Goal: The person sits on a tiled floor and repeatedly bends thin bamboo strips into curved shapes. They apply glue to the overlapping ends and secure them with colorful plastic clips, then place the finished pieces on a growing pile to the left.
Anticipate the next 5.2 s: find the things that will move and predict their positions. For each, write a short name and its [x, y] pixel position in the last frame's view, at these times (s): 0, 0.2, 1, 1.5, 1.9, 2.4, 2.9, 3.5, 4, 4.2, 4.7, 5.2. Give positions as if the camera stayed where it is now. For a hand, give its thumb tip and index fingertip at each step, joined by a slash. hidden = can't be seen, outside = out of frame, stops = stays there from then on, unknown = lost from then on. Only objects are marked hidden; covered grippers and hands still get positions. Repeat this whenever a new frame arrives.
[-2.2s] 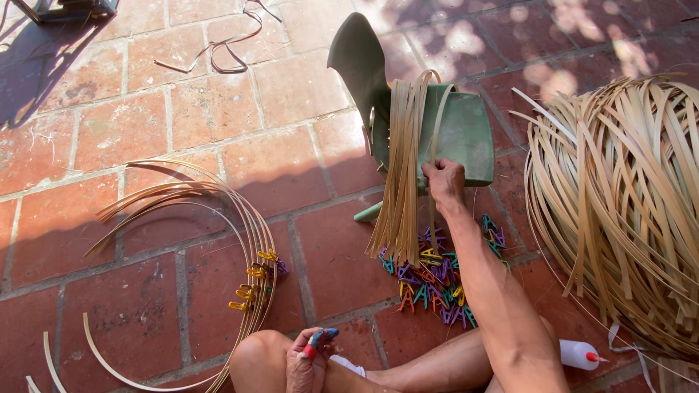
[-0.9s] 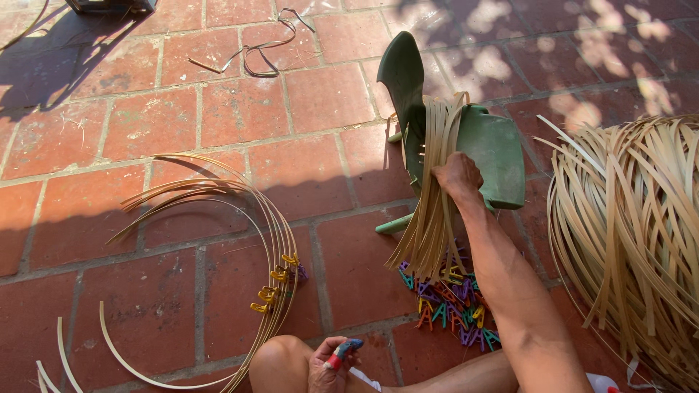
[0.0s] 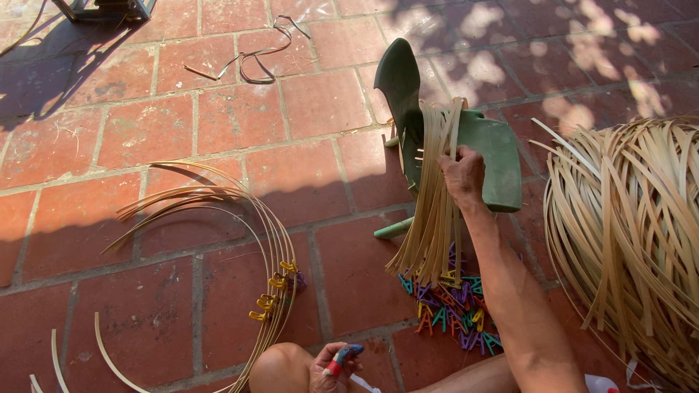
thin bamboo strip: [453, 142] [450, 133] [449, 135] [455, 205] [428, 288] [365, 291] outside [465, 314] [389, 279] [389, 279] [407, 276] [430, 272]
thin bamboo strip: hidden hidden hidden [463, 251] [438, 266] [390, 274] outside outside outside outside outside [439, 388]
left hand: [330, 357]/[347, 336] [330, 349]/[346, 329] [338, 344]/[346, 331] [342, 349]/[356, 338] [386, 198]/[416, 193] [341, 181]/[348, 181] outside/[303, 335] outside outside outside outside outside
right hand: [437, 159]/[441, 158] [421, 165]/[432, 156] [422, 167]/[432, 164] [450, 216]/[446, 202] outside outside outside [483, 323]/[462, 319] [379, 229]/[378, 241] [380, 228]/[380, 239] [400, 230]/[398, 244] [432, 220]/[423, 233]

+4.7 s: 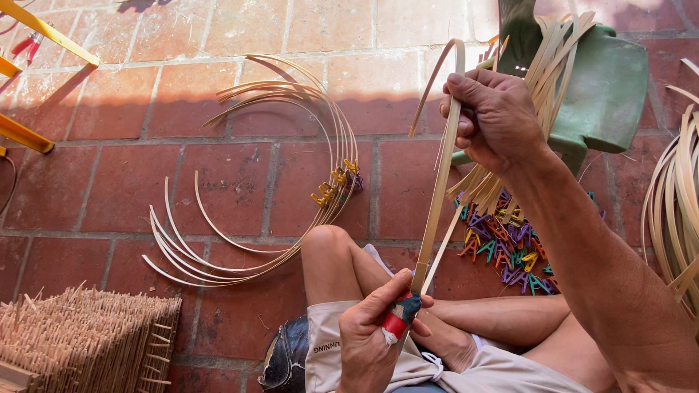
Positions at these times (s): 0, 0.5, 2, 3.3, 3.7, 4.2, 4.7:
thin bamboo strip: [452, 118] [477, 120] [484, 164] [469, 197] [474, 202] [445, 189] [486, 175]
thin bamboo strip: [442, 249] [455, 235] [407, 336] [458, 285] [459, 278] [471, 280] [475, 255]
left hand: [409, 306]/[407, 271] [421, 301]/[423, 270] [414, 295]/[419, 279] outside/[490, 350] [492, 384]/[486, 341] [475, 364]/[473, 330] [492, 365]/[494, 340]
right hand: [458, 73]/[452, 88] [494, 68]/[481, 84] [442, 274]/[423, 261] [522, 388]/[501, 330] [531, 319]/[511, 304] [488, 298]/[471, 282] [498, 308]/[492, 307]

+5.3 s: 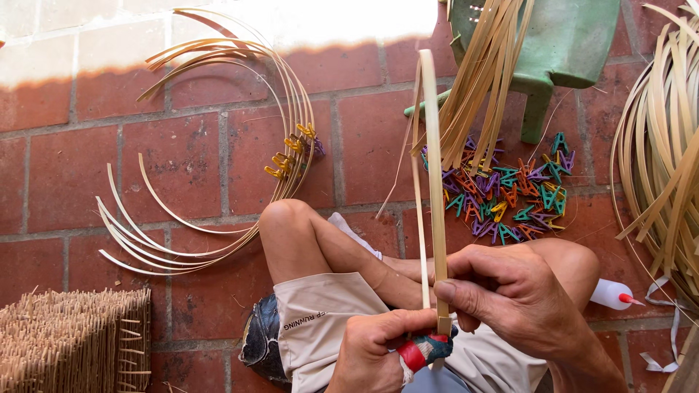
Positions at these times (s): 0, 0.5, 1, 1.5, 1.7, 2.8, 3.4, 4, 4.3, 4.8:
white glue bottle with red cap: [612, 295] [612, 295] [612, 295] [612, 295] [611, 295] [603, 298] [592, 301] [590, 275] [633, 256] [613, 263]
thin bamboo strip: [433, 136] [448, 120] [444, 121] [442, 145] [421, 131] [447, 127] [446, 121] [438, 124] [413, 129] [410, 103]
thin bamboo strip: [422, 240] [424, 245] [424, 236] [440, 244] [443, 244] [440, 228] [422, 227] [431, 225] [460, 251] [483, 230]
left hand: [436, 347]/[440, 319] [435, 345]/[440, 323] [432, 337]/[431, 295] [454, 336]/[455, 292] [423, 329]/[424, 286] [467, 324]/[465, 276] [458, 329]/[462, 277] [449, 321]/[449, 279] [409, 322]/[424, 278] [420, 303]/[431, 266]
right hand: [446, 289]/[438, 285] [450, 298]/[444, 290] [447, 318]/[435, 280] [475, 315]/[464, 261] [592, 298]/[593, 285] [576, 316]/[619, 273] [568, 320]/[562, 283] [582, 296]/[623, 237] [617, 257]/[661, 249] [592, 231]/[589, 221]

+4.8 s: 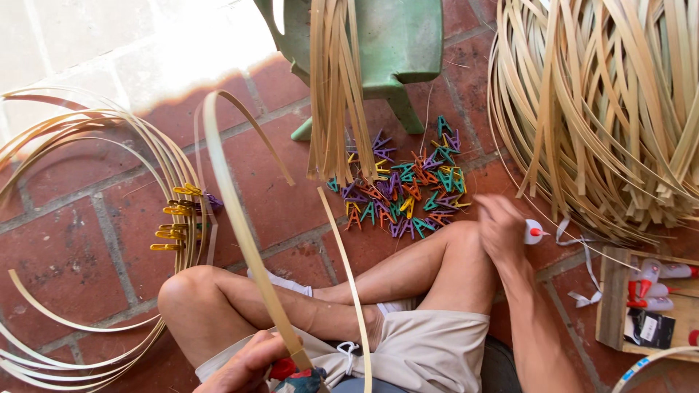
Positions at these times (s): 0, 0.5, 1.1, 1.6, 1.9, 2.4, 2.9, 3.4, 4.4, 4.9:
orange plastic clip: hidden hidden [382, 297] [368, 367] [350, 371] [366, 351] [218, 384] outside outside [325, 389]
yellow plastic clip: hidden hidden hidden hidden hidden hidden hidden hidden [373, 249] outside
thin bamboo strip: [218, 164] [232, 189] [208, 204] [199, 212] [189, 212] [215, 178] outside [196, 166] [251, 200] [229, 184]
thin bamboo strip: [349, 273] [318, 276] [287, 304] [281, 318] [282, 292] [293, 277] [317, 287] [268, 277] [247, 309] [239, 273]
left hand: [293, 390]/[295, 341] [327, 381]/[316, 342] outside/[314, 370] outside/[313, 374] outside/[307, 371] outside/[320, 357] [203, 361]/[228, 363] outside outside/[301, 381] outside
right hand: [486, 210]/[480, 202] [411, 203]/[423, 188] [391, 296]/[376, 270] [387, 369]/[375, 335] [373, 378]/[354, 334] [380, 357]/[372, 320] [428, 186]/[427, 185] [412, 208]/[416, 198] [380, 267]/[367, 231] outside

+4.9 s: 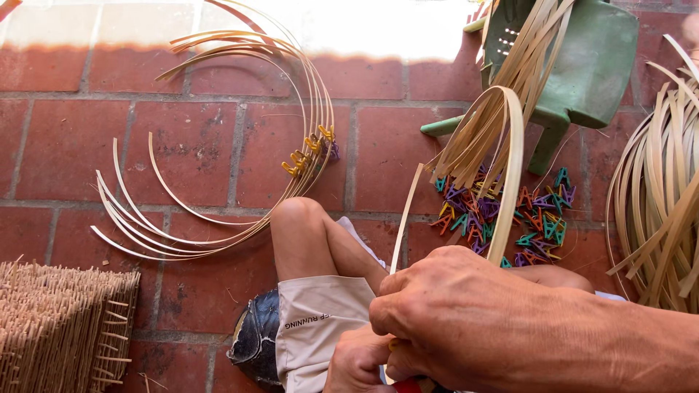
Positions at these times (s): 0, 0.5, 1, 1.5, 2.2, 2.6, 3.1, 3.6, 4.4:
orange plastic clip: [478, 362] [457, 350] [302, 269] [46, 37] hidden hidden hidden hidden hidden
yellow plastic clip: [391, 347] [393, 329] [204, 270] outside [271, 177] stops
thin bamboo strip: [516, 136] [488, 115] [218, 123] [59, 173] [242, 74] stops
thin bamboo strip: [402, 224] [391, 233] [406, 280] [32, 174] [127, 181] hidden hidden hidden hidden
thin bamboo strip: hidden hidden hidden hidden hidden hidden [530, 41] [546, 45] [410, 264]
left hand: [423, 384]/[418, 360] [400, 356]/[401, 327] [258, 297]/[255, 271] [59, 92]/[46, 85] [259, 185]/[264, 178] [305, 205]/[307, 197] [368, 208]/[371, 206] [368, 209]/[371, 207] [248, 21]/outside
right hand: [398, 374]/[408, 346] [449, 264]/[425, 188] [413, 216]/[410, 125] [510, 242]/[506, 234] [508, 148]/[510, 145] [494, 109]/[499, 117] [487, 80]/[493, 86] [513, 80]/[520, 73] [395, 266]/[397, 257]

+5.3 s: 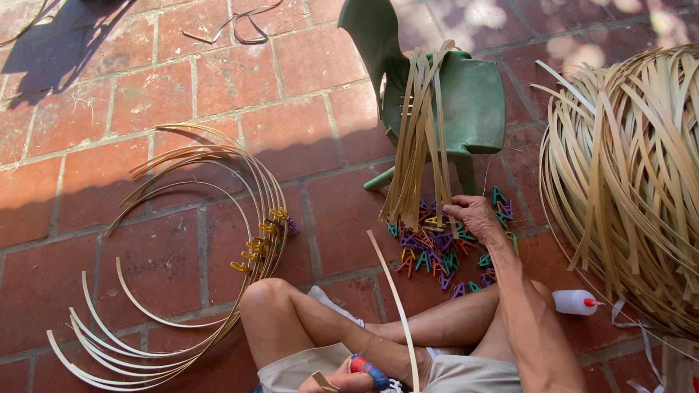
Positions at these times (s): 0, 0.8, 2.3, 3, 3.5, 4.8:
white glue bottle with red cap: [575, 302] [575, 302] [575, 302] [575, 302] [575, 297] [541, 355]
thin bamboo strip: [402, 311] [388, 278] [372, 313] [397, 289] [406, 282] [387, 290]
thin bamboo strip: [441, 142] [549, 142] [429, 191] [410, 198] [425, 190] [430, 204]
left hand: [351, 385]/[356, 391] [375, 356]/[373, 323] [395, 387]/[390, 352] outside/[426, 352] [437, 387]/[433, 343] [433, 391]/[432, 346]
right hand: [445, 208]/[445, 205] [511, 197]/[507, 201] [411, 361]/[407, 316] [579, 305]/[595, 294] [561, 281]/[600, 283] [531, 366]/[516, 329]

